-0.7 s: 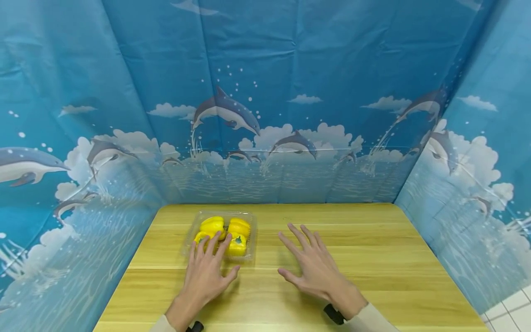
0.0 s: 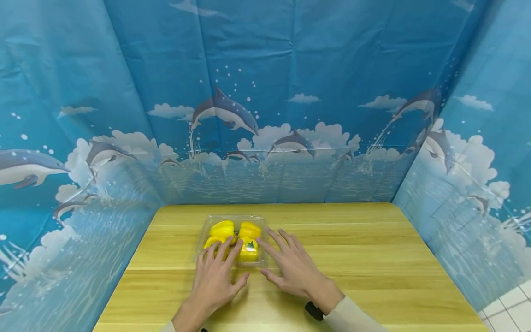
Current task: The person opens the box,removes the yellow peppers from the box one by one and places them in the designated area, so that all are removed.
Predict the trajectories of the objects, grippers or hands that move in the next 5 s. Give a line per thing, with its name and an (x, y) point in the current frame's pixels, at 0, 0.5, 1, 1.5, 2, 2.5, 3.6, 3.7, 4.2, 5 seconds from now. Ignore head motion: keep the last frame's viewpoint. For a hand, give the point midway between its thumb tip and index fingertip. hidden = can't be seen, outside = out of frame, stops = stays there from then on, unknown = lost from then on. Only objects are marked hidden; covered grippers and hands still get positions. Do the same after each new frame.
clear plastic clamshell box: (233, 241) (241, 243) (249, 245) (259, 248) (272, 250) (284, 253) (287, 254) stops
yellow bell pepper: (248, 251) (256, 254) (264, 257) (272, 258) (286, 260) (300, 264) (309, 268) stops
yellow bell pepper: (250, 231) (257, 234) (265, 236) (275, 238) (287, 239) (298, 241) stops
left hand: (253, 257) (261, 260) (266, 264) (271, 268) (264, 268) (272, 273) (254, 269) (256, 271) (258, 273) (259, 275)
right hand: (267, 254) (270, 256) (277, 257) (288, 257) (303, 259) (318, 262) (280, 265) (274, 268) (258, 276) (265, 282)

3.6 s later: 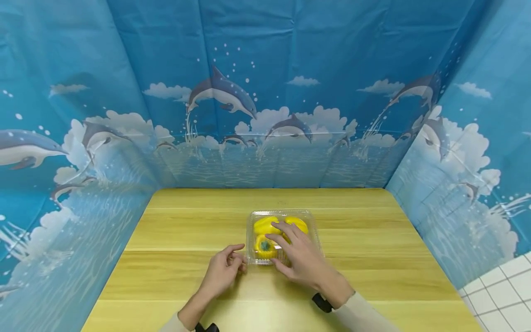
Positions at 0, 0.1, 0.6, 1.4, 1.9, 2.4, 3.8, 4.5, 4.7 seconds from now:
right hand: (277, 248) (270, 250) (255, 258) (261, 264) (262, 263) (263, 260) (298, 254) (311, 247) (316, 237)

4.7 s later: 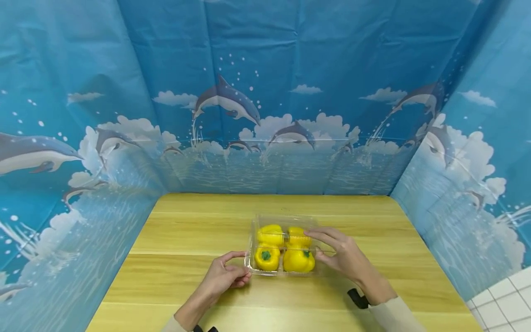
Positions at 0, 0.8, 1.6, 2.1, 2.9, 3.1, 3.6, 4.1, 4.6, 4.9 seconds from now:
left hand: (256, 262) (258, 265) (258, 266) (258, 266) (258, 267) (257, 266) (257, 261) (262, 254) (269, 252) (270, 251)
right hand: (318, 243) (321, 216) (323, 203) (319, 215) (317, 221) (317, 222) (318, 225) (319, 234) (314, 245) (310, 251)

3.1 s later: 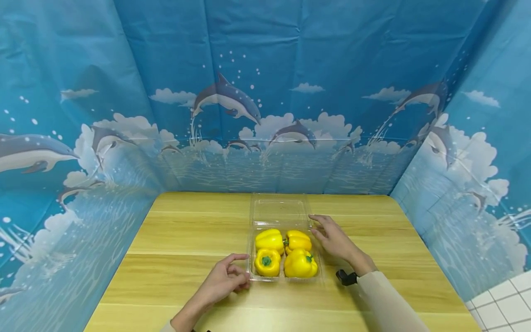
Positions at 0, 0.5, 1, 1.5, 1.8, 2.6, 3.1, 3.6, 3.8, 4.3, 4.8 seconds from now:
yellow bell pepper: (300, 265) (300, 265) (300, 265) (300, 265) (300, 265) (298, 265) (298, 264) (299, 263) (300, 261) (302, 254) (305, 249)
left hand: (257, 267) (257, 262) (262, 255) (270, 253) stops
right hand: (318, 222) (319, 225) (319, 235) (315, 247) (310, 253) (305, 261) (304, 261) (306, 259) (307, 258) (311, 251) (312, 245)

